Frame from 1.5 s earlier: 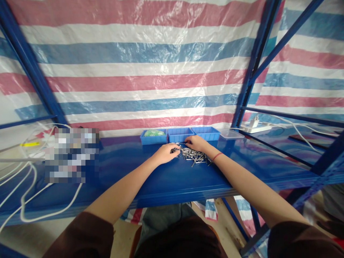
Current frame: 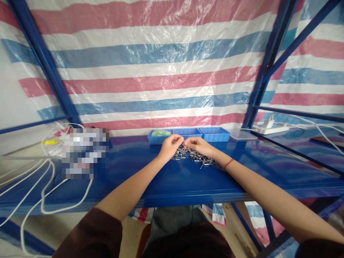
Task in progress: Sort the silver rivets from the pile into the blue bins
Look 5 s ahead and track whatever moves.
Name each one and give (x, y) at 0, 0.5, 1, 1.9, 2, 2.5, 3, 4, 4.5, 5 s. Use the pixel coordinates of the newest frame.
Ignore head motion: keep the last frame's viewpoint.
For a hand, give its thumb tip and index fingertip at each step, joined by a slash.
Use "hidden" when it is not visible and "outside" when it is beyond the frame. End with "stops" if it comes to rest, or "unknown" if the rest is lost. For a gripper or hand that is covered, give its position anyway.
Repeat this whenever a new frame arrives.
pile of silver rivets: (195, 156) (195, 156) (195, 156) (190, 150) (188, 149) (183, 149) (181, 149) (187, 147) (191, 147) (191, 147)
silver rivet: (184, 142) (187, 139) (201, 133) hidden hidden hidden hidden hidden hidden hidden
silver rivet: hidden hidden hidden hidden hidden hidden hidden (186, 143) (187, 140) (194, 132)
left hand: (183, 139)/(183, 140) (184, 143)/(184, 140) (190, 158)/(187, 148) (187, 154)/(187, 145) (186, 153)/(187, 145) (182, 147)/(183, 148) (183, 145)/(184, 147) (185, 143)/(186, 143) (184, 142)/(184, 142) (185, 146)/(185, 141)
right hand: (184, 144)/(184, 147) (190, 137)/(191, 139) (203, 136)/(203, 138) (190, 153)/(188, 147) (189, 151)/(188, 147) (184, 148)/(184, 147) (186, 147)/(185, 147) (185, 146)/(185, 149) (189, 140)/(188, 140) (195, 133)/(193, 134)

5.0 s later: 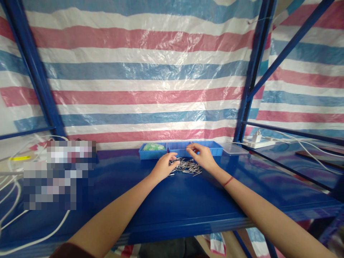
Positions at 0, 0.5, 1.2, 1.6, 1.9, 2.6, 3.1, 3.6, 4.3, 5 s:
pile of silver rivets: (186, 166) (186, 166) (186, 166) (186, 166) (186, 166) (186, 166) (185, 171) (189, 175) stops
silver rivet: hidden hidden (180, 154) (179, 155) (180, 155) (206, 142) hidden hidden hidden hidden
silver rivet: hidden hidden hidden hidden hidden hidden hidden (180, 157) (181, 156) (196, 145)
left hand: (179, 162)/(179, 156) (183, 172)/(181, 163) (178, 158)/(178, 156) (177, 155)/(177, 155) (178, 157)/(179, 156) (181, 171)/(181, 164) (180, 165)/(181, 165) (179, 158)/(180, 157) (181, 159)/(181, 158) (183, 166)/(182, 164)
right hand: (189, 148)/(187, 149) (192, 155)/(190, 156) (183, 155)/(182, 157) (180, 159)/(180, 162) (181, 157)/(180, 158) (204, 141)/(206, 141) (182, 167)/(179, 166) (181, 158)/(180, 160) (181, 157)/(180, 156) (197, 143)/(197, 151)

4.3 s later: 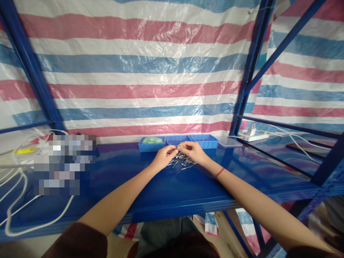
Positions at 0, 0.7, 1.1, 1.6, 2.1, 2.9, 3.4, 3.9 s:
silver rivet: (178, 148) (192, 138) hidden hidden hidden hidden hidden hidden
silver rivet: hidden hidden hidden hidden (178, 147) (178, 147) (204, 133) hidden
left hand: (178, 151)/(178, 150) (180, 157)/(179, 156) (179, 162)/(176, 163) (177, 155)/(176, 156) (175, 148)/(176, 148) (175, 148)/(176, 148) (176, 159)/(181, 161) (181, 164)/(181, 166)
right hand: (178, 149)/(177, 148) (194, 136)/(193, 143) (189, 142)/(189, 149) (177, 157)/(179, 158) (179, 147)/(181, 151) (180, 146)/(182, 148) (204, 132)/(206, 135) (191, 143)/(191, 143)

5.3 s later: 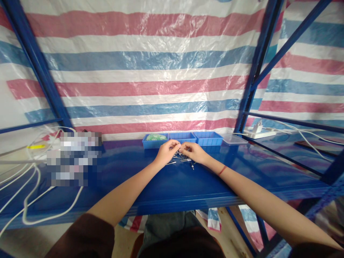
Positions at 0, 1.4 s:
silver rivet: (180, 147) (192, 134)
left hand: (180, 146)/(180, 145) (194, 171)/(192, 170)
right hand: (179, 150)/(181, 152) (192, 138)/(191, 134)

